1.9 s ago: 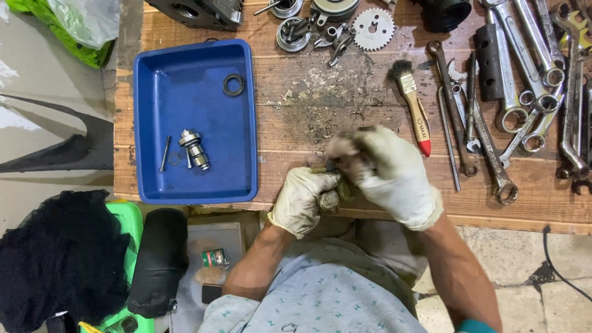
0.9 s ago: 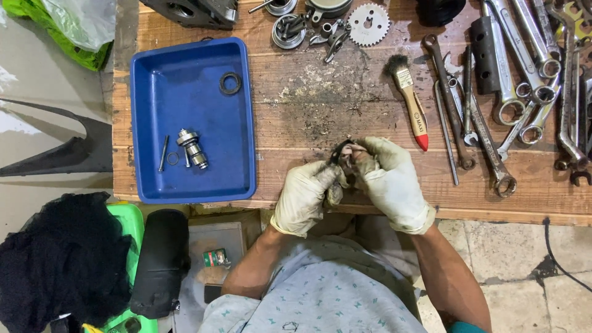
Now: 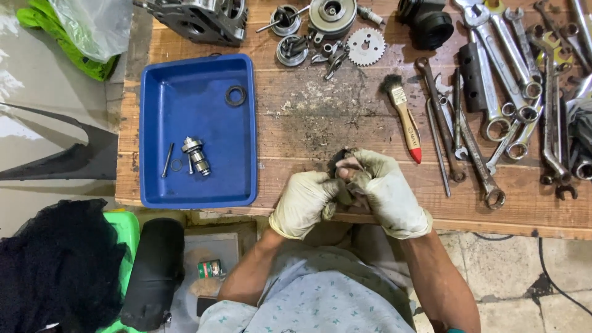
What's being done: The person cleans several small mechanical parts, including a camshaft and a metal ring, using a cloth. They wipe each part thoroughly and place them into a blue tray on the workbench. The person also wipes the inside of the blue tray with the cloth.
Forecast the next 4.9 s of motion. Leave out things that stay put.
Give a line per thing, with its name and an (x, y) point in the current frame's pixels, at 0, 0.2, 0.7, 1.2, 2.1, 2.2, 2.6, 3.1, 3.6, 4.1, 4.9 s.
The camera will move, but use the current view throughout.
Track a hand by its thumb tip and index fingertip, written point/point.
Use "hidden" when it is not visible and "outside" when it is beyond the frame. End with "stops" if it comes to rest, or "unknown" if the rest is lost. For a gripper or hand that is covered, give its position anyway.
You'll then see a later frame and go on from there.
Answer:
pinkish dirty cloth: (351, 170) (359, 178) (355, 187) (351, 176) (352, 169) (354, 172) (356, 174) (358, 172) (356, 178) (366, 168) (329, 164)
small dark metal plate: (339, 158) (345, 170) (332, 178) (325, 171) (347, 54) (363, 36) (374, 39) (386, 41) stops
left hand: (343, 172)/(338, 175) (337, 179)/(328, 164) (344, 194)/(327, 151) (341, 176)/(322, 144) (371, 60)/(357, 25) (386, 45)/(372, 18) (390, 11)/(402, 27) (369, 62)/(379, 41) (265, 261)/(270, 227) (158, 175)/(148, 178) (184, 173)/(189, 173)
right hand: (336, 171)/(335, 170) (342, 172)/(342, 172) (337, 176)/(339, 182) (337, 169)/(336, 162) (349, 172)/(353, 161) (348, 173)/(354, 160) (351, 171)/(350, 165) (354, 171)/(357, 156) (367, 158)/(368, 147) (386, 164)/(385, 141) (339, 158)/(346, 166)

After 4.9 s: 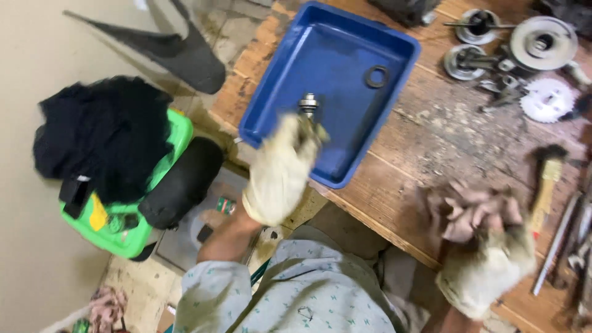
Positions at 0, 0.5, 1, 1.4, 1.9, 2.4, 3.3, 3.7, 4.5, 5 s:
pinkish dirty cloth: (467, 209) (436, 208) (453, 227) (470, 237) (487, 244) (481, 245) (453, 232) (454, 228) stops
long dark bolt: hidden hidden hidden (447, 218) (451, 224) (454, 222) (507, 129) (531, 88) stops
long silver bolt: (294, 118) (294, 118) (294, 118) (294, 118) (294, 118) (294, 118) (294, 118) (294, 118) (294, 118) (284, 100)
left hand: (316, 134)/(315, 135) (423, 202)/(428, 199) (437, 222)/(435, 223) (444, 226)/(443, 221) (451, 239)/(439, 234) (462, 231)/(439, 247) (510, 215)/(503, 218) (477, 260)/(467, 259) (293, 129)/(281, 124) (276, 116)/(273, 119)
right hand: (492, 213)/(482, 221) (422, 194)/(439, 194) (460, 202)/(472, 205) (504, 214)/(512, 223) (511, 220)/(519, 227) (509, 222)/(517, 216) (465, 216)/(487, 211) (471, 217)/(494, 209) (472, 220)/(490, 205) (468, 218)/(501, 208)

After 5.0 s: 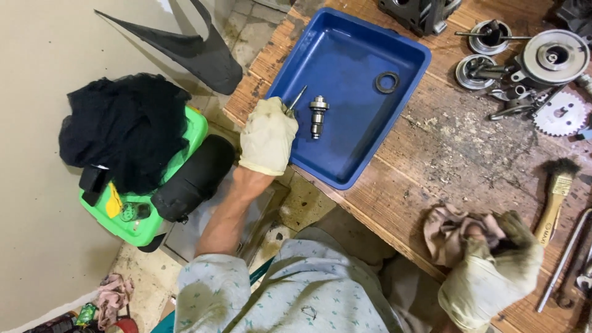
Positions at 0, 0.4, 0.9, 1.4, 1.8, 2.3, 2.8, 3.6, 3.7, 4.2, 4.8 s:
pinkish dirty cloth: (456, 233) (485, 223) (468, 240) (475, 254) (479, 272) (491, 277) (465, 266) (487, 262) (483, 255) (472, 258) (494, 255)
long silver bolt: (297, 100) (423, 199) (456, 231) (467, 241) (478, 251) (493, 264) (513, 249) (486, 246) (473, 237) (485, 234) (481, 203)
left hand: (289, 115)/(285, 118) (397, 206)/(393, 208) (436, 229)/(432, 231) (457, 250)/(452, 247) (448, 256)/(441, 261) (482, 263)/(452, 284) (506, 273)/(478, 283) (472, 236)/(473, 219) (473, 243)/(469, 224) (476, 217)/(477, 218) (478, 198)/(471, 206)
right hand: (474, 226)/(508, 218) (529, 235)/(486, 243) (479, 226)/(486, 226) (493, 239)/(501, 237) (512, 247)/(507, 244) (519, 248)/(511, 236) (478, 239)/(485, 248) (503, 257)/(513, 247) (488, 256)/(494, 241) (488, 252)/(499, 253) (505, 255)/(522, 239)

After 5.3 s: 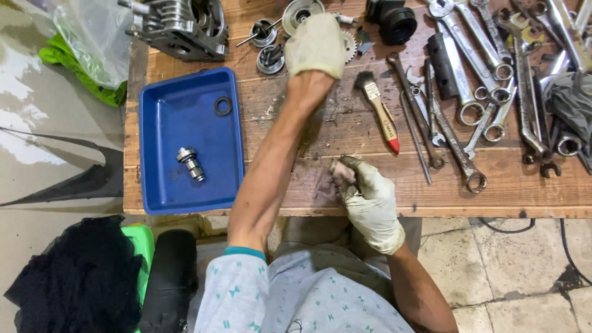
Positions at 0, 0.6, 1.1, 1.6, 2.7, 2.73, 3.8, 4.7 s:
pinkish dirty cloth: (333, 179) (336, 179) (340, 181) (331, 183) (299, 186) (304, 188) (287, 169) (273, 188)
steel camshaft: (191, 165) (191, 165) (191, 165) (191, 160) (293, 195) (294, 194) (294, 188) hidden
left hand: (333, 68)/(334, 73) (284, 61)/(297, 69) (249, 237)/(256, 209) (205, 163)/(190, 176) (295, 203)/(288, 188) (295, 201)/(289, 186) (295, 185)/(297, 177) (288, 178)/(301, 182)
right hand: (344, 173)/(342, 159) (346, 177)/(349, 154) (350, 165)/(349, 159) (340, 169)/(351, 154) (288, 169)/(300, 178) (294, 165)/(302, 171) (302, 161)/(296, 165) (279, 180)/(271, 157)

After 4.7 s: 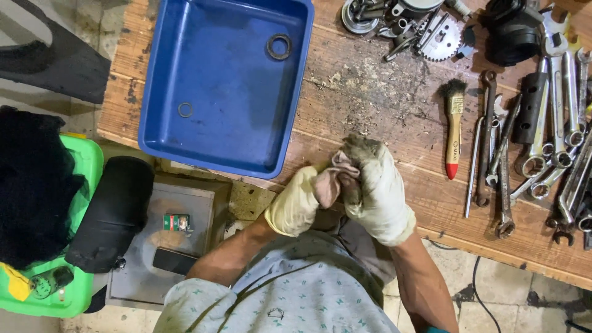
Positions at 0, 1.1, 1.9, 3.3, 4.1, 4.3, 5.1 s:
pinkish dirty cloth: (335, 179) (357, 157) (381, 162) (375, 173) (385, 171) (378, 182) (412, 168)
steel camshaft: hidden (341, 173) (347, 165) (354, 174) (362, 178) (358, 183) (372, 191)
left hand: (335, 166)/(342, 173) (338, 170)/(337, 185) (343, 166)/(345, 183) (347, 162)/(347, 186) (349, 169)/(348, 197) (347, 168)/(345, 197) (364, 181)/(357, 202)
right hand: (343, 172)/(346, 144) (365, 154)/(356, 152) (381, 159)/(371, 145) (358, 175)/(363, 176) (388, 159)/(380, 144) (361, 177)/(365, 161) (408, 150)/(408, 134)

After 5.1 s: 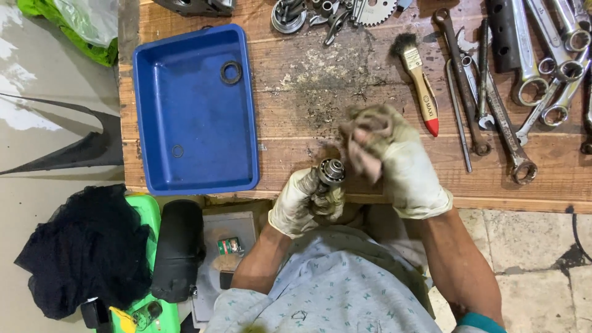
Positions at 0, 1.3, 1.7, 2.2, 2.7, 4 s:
pinkish dirty cloth: (366, 141) (352, 158) (344, 157) (376, 134) (358, 166) (373, 143)
steel camshaft: (328, 176) (332, 169) (333, 195) (347, 165) (352, 143) (323, 150)
left hand: (328, 167)/(330, 190) (328, 165)/(339, 174) (337, 164)/(346, 181) (343, 178)/(348, 179) (324, 180)/(330, 182) (307, 137)/(306, 126)
right hand: (350, 126)/(355, 109) (348, 147)/(331, 140) (335, 151)/(335, 145) (348, 144)/(347, 132) (336, 156)/(344, 137) (354, 130)/(377, 125)

